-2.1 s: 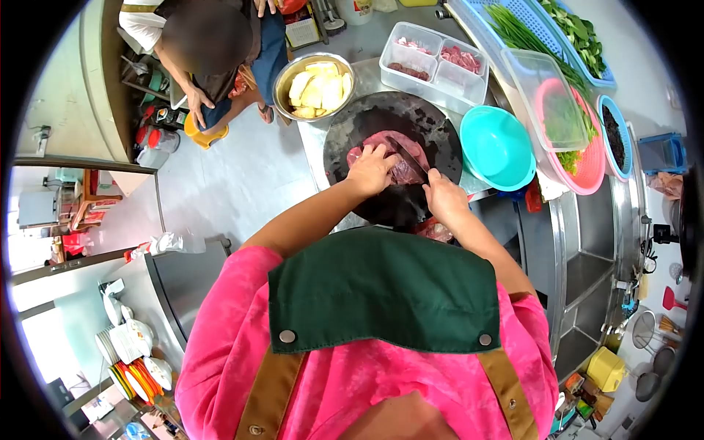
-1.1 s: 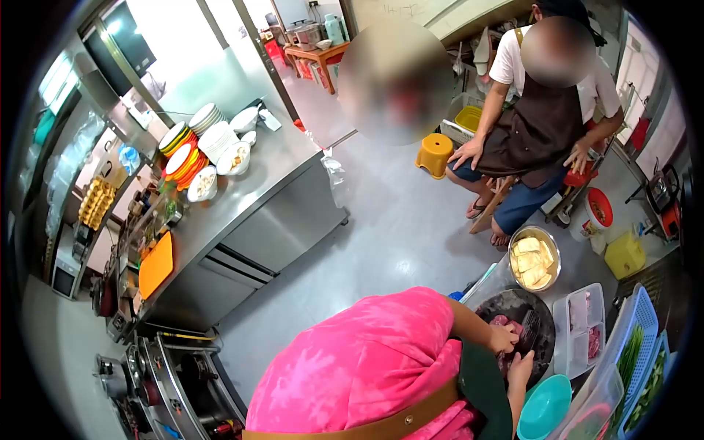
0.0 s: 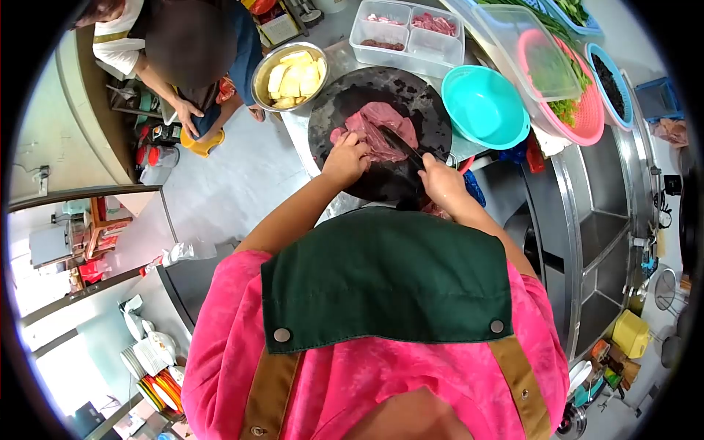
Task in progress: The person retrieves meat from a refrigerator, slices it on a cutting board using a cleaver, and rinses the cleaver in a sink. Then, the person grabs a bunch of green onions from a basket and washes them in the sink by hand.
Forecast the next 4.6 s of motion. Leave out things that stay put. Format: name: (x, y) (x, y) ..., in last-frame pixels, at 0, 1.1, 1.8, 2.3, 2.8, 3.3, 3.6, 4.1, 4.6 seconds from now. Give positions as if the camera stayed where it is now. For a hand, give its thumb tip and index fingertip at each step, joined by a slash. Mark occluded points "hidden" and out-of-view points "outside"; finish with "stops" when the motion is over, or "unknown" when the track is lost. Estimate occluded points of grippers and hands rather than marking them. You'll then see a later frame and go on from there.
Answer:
dark steel cleaver: (401, 147) (426, 150) (429, 145) (452, 124) (408, 115) (447, 151) (457, 158) (463, 164) (433, 146)
large chunk of raw red meat: (385, 123) (400, 134) (403, 129) (414, 90) (403, 107) stops
flat piece of raw red meat: (354, 141) (375, 155) (375, 155) (375, 155) (375, 155) (375, 155) (373, 154) (355, 151) (367, 131)
left hand: (367, 160)/(369, 150) (384, 135)/(390, 121) (388, 132)/(393, 124) (411, 102)/(410, 96) (388, 123)/(390, 119) (385, 134)/(386, 110) (370, 146)/(377, 133) (344, 128)/(338, 114) (363, 138)/(359, 132)
right hand: (424, 173)/(432, 168) (436, 175)/(445, 162) (446, 171)/(452, 164) (460, 158)/(469, 150) (426, 139)/(424, 132) (456, 181)/(463, 174) (464, 192)/(469, 186) (467, 199)/(473, 189) (444, 185)/(451, 171)

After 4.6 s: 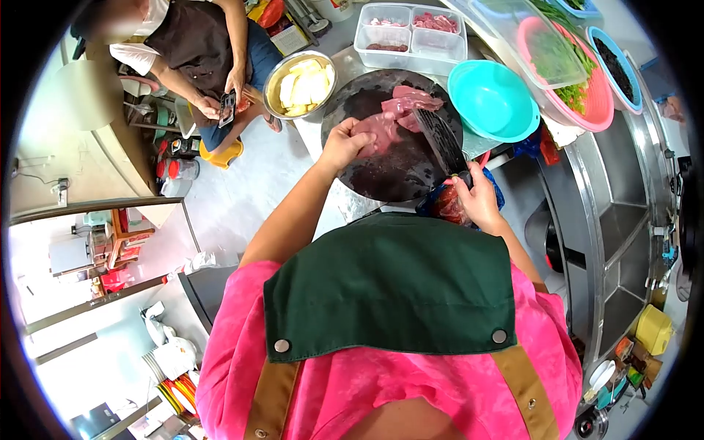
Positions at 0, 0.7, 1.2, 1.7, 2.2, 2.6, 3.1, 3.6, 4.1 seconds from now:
dark steel cleaver: (442, 143) (383, 170) (378, 168) (401, 147) (372, 172) (359, 161) (374, 173) (347, 154) (374, 172)
flat piece of raw red meat: (375, 132) (368, 168) (357, 177) (361, 164) (361, 160) (358, 155) (361, 163) (359, 158) (364, 164)
small piece of raw red meat: hidden (376, 147) (375, 149) (397, 127) stops
left hand: (372, 140)/(369, 134) (368, 173)/(367, 180) (360, 178)/(360, 183) (346, 174)/(349, 163) (359, 176)/(365, 165) (359, 175)/(367, 163) (357, 178)/(364, 164) stops
right hand: (455, 181)/(462, 166) (409, 195)/(408, 183) (402, 188)/(401, 176) (422, 180)/(418, 159) (393, 192)/(395, 180) (373, 184)/(381, 173) (400, 193)/(401, 181) (371, 172)/(376, 164) (398, 190)/(399, 180)

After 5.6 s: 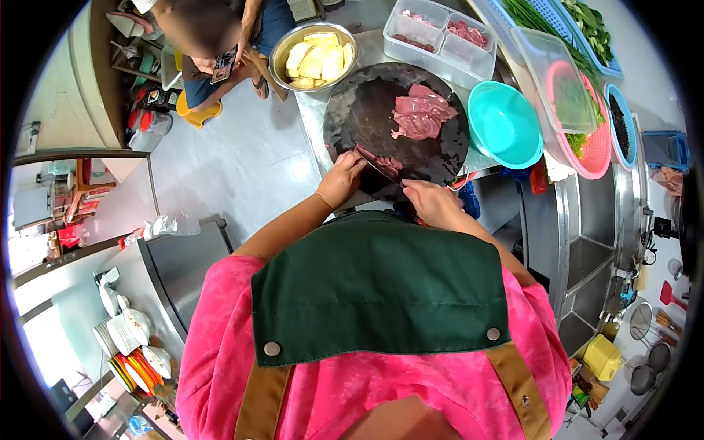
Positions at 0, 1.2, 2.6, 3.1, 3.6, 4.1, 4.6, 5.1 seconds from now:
dark steel cleaver: (381, 173) (371, 161) (365, 163) (381, 186) (383, 173) (379, 175) (361, 165) (403, 156)
right hand: (407, 191)/(406, 183) (395, 179)/(397, 180) (389, 182)/(393, 180) (410, 196)/(409, 189) (408, 191)/(408, 191) (406, 194)/(405, 193) (385, 180)/(388, 182) (422, 176)/(419, 176)

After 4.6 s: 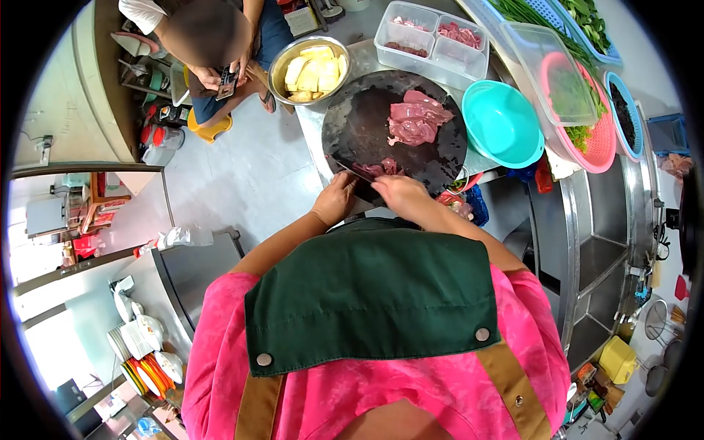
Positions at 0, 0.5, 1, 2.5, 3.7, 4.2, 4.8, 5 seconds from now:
dark steel cleaver: (356, 173) (395, 161) (369, 175) (364, 176) (380, 176) (345, 163) (421, 165) (408, 193)
left hand: (351, 194)/(358, 178) (350, 195)/(358, 177) (351, 197)/(359, 177) (349, 200)/(357, 180) (348, 183)/(354, 181) (348, 186)/(353, 183) (355, 159)/(356, 149) (373, 148)/(374, 141)
right hand: (380, 187)/(384, 188) (414, 181)/(412, 181) (393, 192)/(394, 195) (391, 188)/(391, 192) (407, 173)/(415, 191) (368, 159)/(376, 176) (442, 179)/(442, 191) (437, 203)/(437, 202)

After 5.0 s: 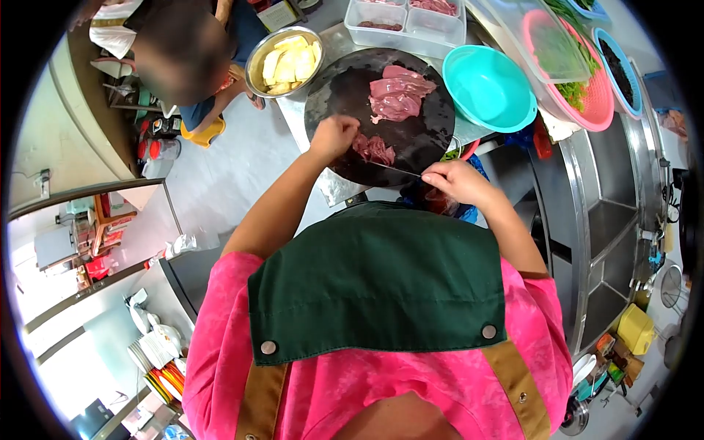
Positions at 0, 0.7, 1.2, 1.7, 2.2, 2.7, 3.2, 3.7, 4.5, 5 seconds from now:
dark steel cleaver: (394, 169) (369, 177) (368, 183) (378, 162) (348, 154) (332, 142) (443, 116) (549, 157) (372, 156) (372, 144)
flat piece of raw red meat: (373, 150) (373, 150) (373, 150) (373, 150) (373, 150) (373, 150) (373, 150) (373, 150) (373, 150) (385, 130)
small piece of raw red meat: (389, 108) (381, 110) (381, 105) (342, 120) (338, 125) (339, 123) (349, 125) (362, 128) (317, 119) (331, 144)
left hand: (356, 129)/(356, 122) (372, 115)/(367, 106) (377, 113)/(371, 103) (329, 122)/(322, 116) (327, 152)/(321, 146) (328, 156)/(318, 156) (359, 132)/(356, 125) (481, 168)/(484, 160) (320, 127)/(318, 126) (338, 155)/(345, 144)
right hand: (425, 177)/(427, 176) (398, 186)/(403, 186) (396, 190)/(402, 188) (406, 176)/(407, 180) (369, 155)/(377, 172) (347, 143)/(356, 147) (469, 147)/(462, 148) (556, 199)/(545, 187) (399, 170)/(402, 171) (393, 162)/(399, 163)

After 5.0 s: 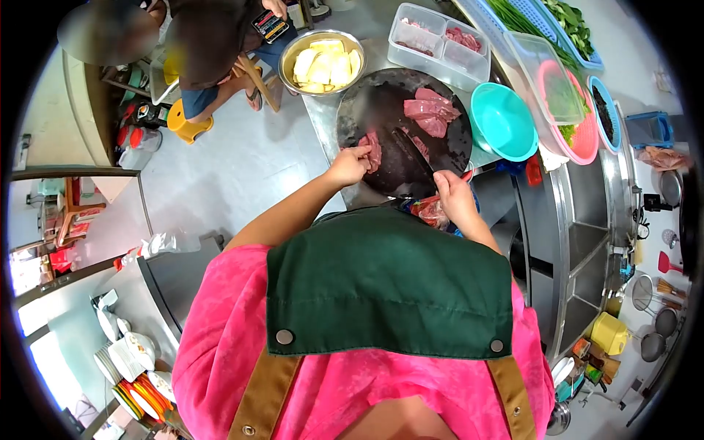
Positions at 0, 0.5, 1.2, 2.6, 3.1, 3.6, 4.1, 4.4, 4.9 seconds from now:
dark steel cleaver: (415, 157) (393, 159) (388, 159) (403, 163) (381, 139) (404, 158) (418, 159) (408, 160) (423, 143)
small piece of raw red meat: (371, 152) (376, 149) (379, 138) (395, 148) (393, 143) (393, 147) stops
left hand: (371, 164)/(375, 154) (372, 160)/(376, 156) (375, 164)/(378, 159) (383, 170)/(396, 157) (381, 170)/(391, 159) (384, 168)/(396, 156) (381, 168)/(394, 158) (381, 168)/(393, 157) (374, 163)/(385, 156)
right hand: (435, 176)/(436, 178) (410, 180)/(413, 182) (398, 187)/(407, 176) (428, 184)/(428, 174) (405, 162)/(405, 157) (429, 178)/(429, 175) (436, 170)/(433, 173) (431, 173)/(429, 173) (437, 160)/(435, 168)

